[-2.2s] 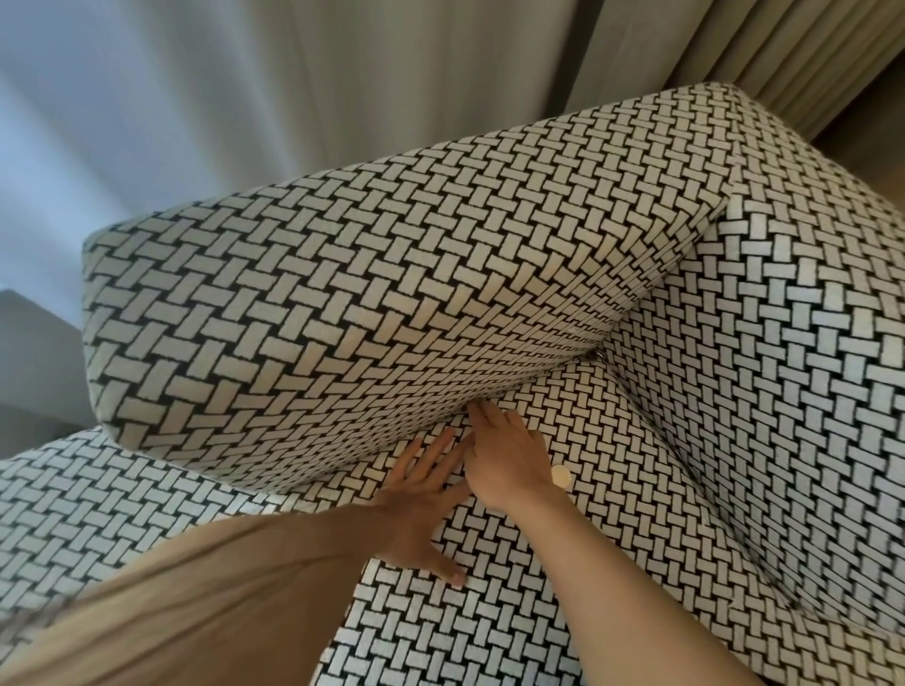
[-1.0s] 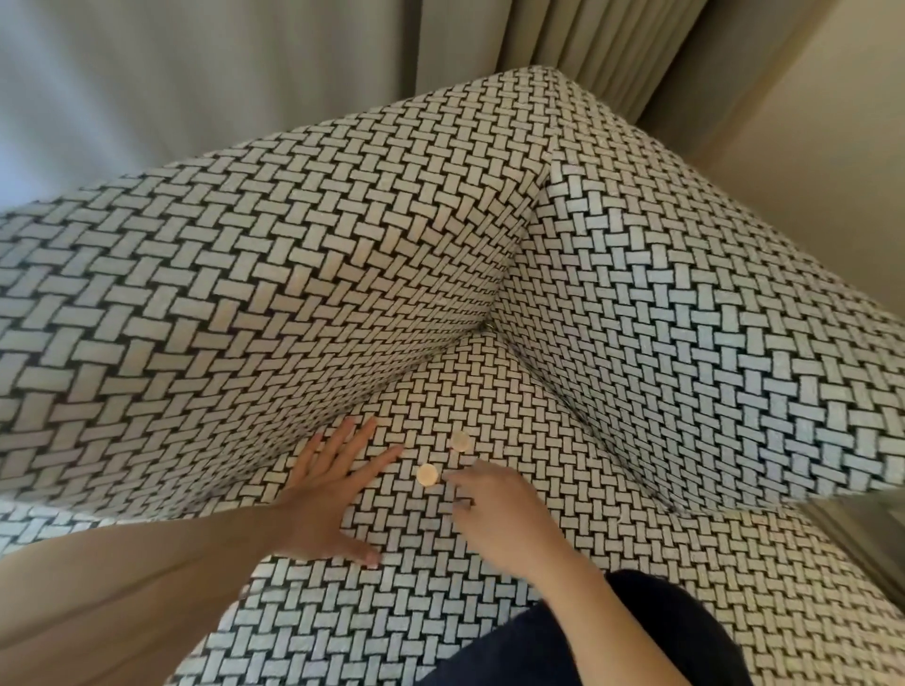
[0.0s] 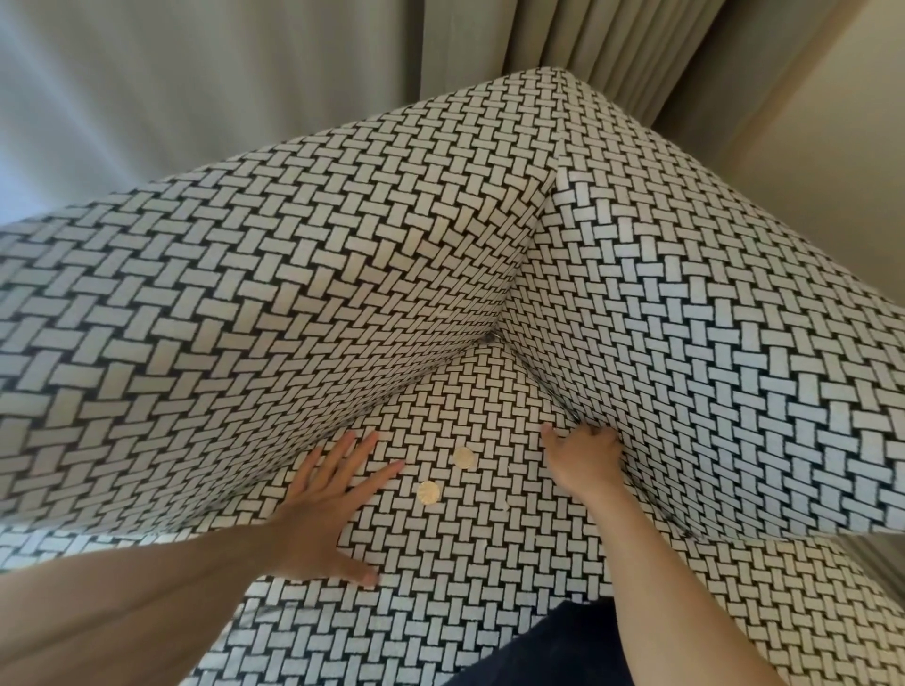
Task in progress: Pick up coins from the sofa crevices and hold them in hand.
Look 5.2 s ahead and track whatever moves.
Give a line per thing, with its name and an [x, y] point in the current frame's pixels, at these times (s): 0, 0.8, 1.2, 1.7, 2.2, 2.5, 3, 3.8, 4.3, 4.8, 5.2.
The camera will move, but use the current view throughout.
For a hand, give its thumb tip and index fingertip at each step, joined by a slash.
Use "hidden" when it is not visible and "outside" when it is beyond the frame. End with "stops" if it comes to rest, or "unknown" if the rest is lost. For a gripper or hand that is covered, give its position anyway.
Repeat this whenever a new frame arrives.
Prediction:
silver coin: hidden hidden hidden hidden [490, 421] [461, 478] stops
right hand: [548, 423]/[591, 422] [537, 414]/[528, 408] [550, 426]/[565, 406] [562, 439]/[566, 427] [488, 434]/[481, 408] [499, 415]/[483, 407] [528, 402]/[549, 392] [521, 405]/[536, 393] [504, 438]/[514, 414] [571, 461]/[594, 465] [562, 436]/[610, 441]

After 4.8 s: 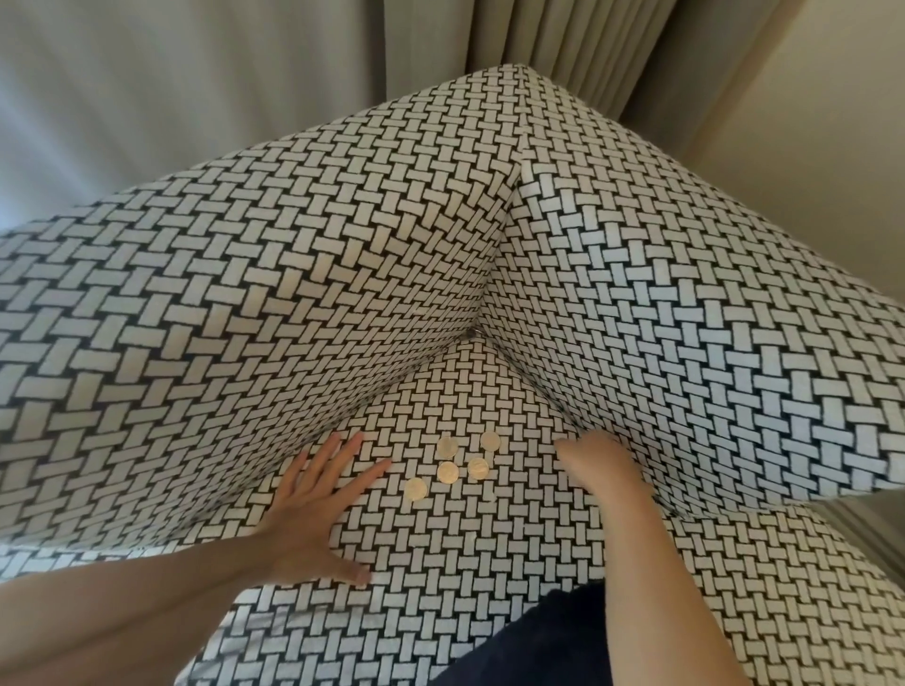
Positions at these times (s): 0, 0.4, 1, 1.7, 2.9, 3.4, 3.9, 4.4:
silver coin: hidden hidden hidden hidden hidden hidden [461, 376] [462, 455]
left hand: [383, 585]/[390, 451] [379, 590]/[385, 452] [384, 482]/[383, 456] [379, 498]/[393, 430] [382, 494]/[393, 429] [382, 496]/[392, 429] [382, 496]/[393, 431] [384, 483]/[391, 434]
right hand: [556, 450]/[580, 452] [546, 425]/[595, 427] [540, 434]/[588, 422] [477, 372]/[508, 354] [469, 360]/[469, 320] [462, 366]/[463, 334] [459, 414]/[460, 370] [453, 502]/[455, 450]

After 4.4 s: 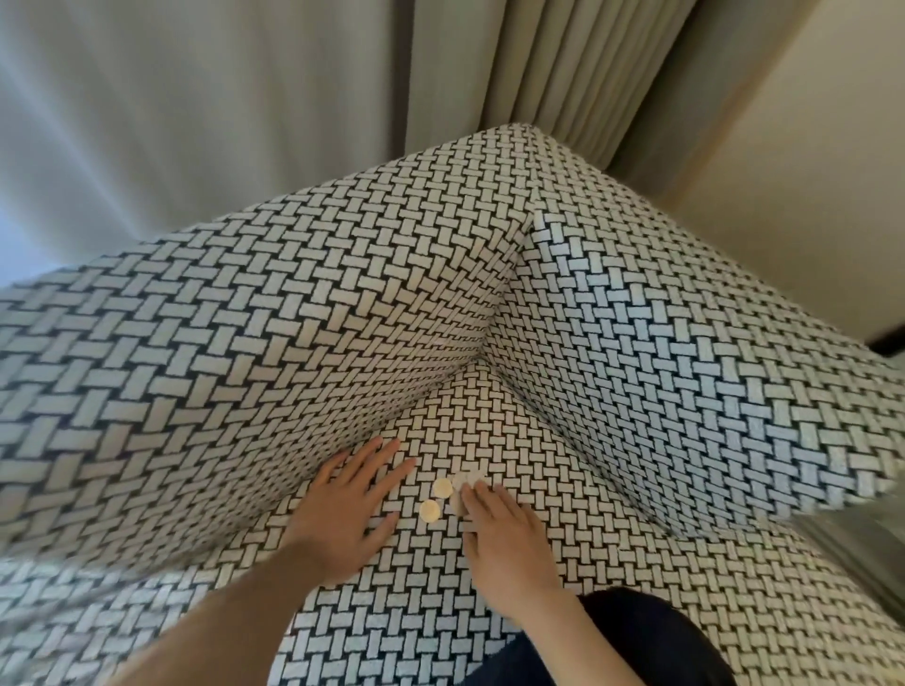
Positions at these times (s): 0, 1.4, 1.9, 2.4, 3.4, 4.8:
silver coin: [430, 511] [582, 591] [585, 588] [578, 579] [581, 598] hidden
left hand: [399, 506]/[403, 458] [581, 583]/[611, 608] [477, 501]/[457, 461] [466, 510]/[455, 471] [556, 523]/[572, 487] [463, 516]/[462, 512]
right hand: [466, 523]/[467, 473] [590, 532]/[517, 523] [579, 539]/[536, 505] [573, 526]/[538, 496] [605, 537]/[537, 518] [663, 536]/[574, 496]

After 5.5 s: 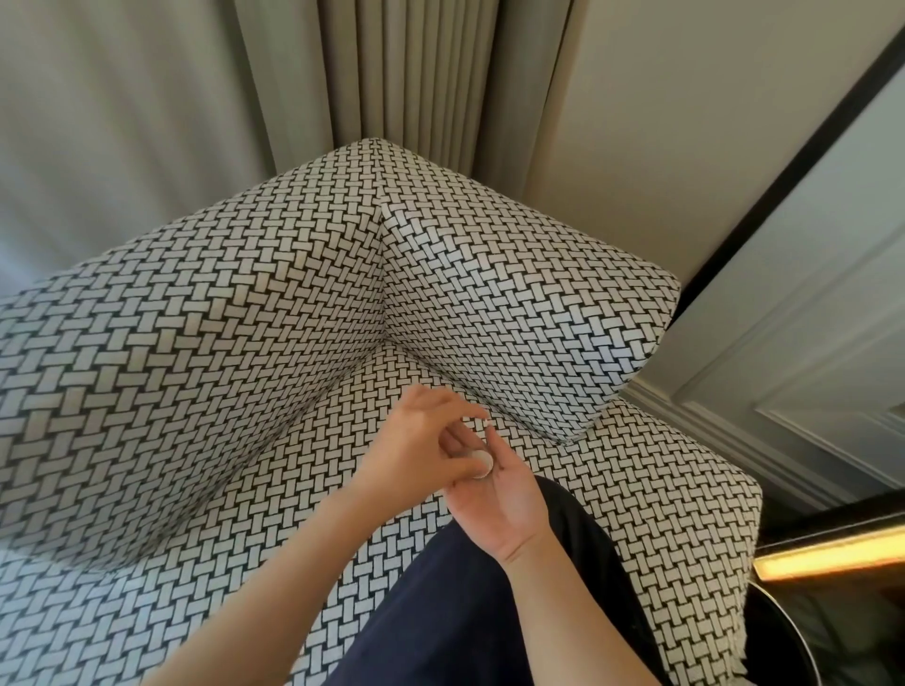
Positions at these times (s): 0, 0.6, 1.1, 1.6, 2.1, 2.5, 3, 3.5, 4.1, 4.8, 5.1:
silver coin: [419, 466] [419, 466] [419, 466] [419, 466] [421, 469] [423, 471] [398, 417] hidden hidden hidden hidden
left hand: [487, 460]/[490, 413] [369, 489]/[375, 476] [399, 462]/[398, 449] [402, 468]/[401, 446] [421, 481]/[419, 449] [419, 471]/[418, 461] [409, 413]/[392, 414] [490, 458]/[489, 450] [531, 330]/[546, 323] [625, 292]/[596, 226] [630, 279]/[600, 217]
right hand: [479, 429]/[433, 424] [480, 425]/[426, 423] [484, 422]/[428, 423] [487, 421]/[428, 419] [488, 419]/[427, 417] [488, 419]/[426, 419] [495, 418]/[433, 414] [472, 424]/[440, 415] [624, 377]/[570, 363] [661, 210]/[601, 234] [658, 213]/[605, 219]

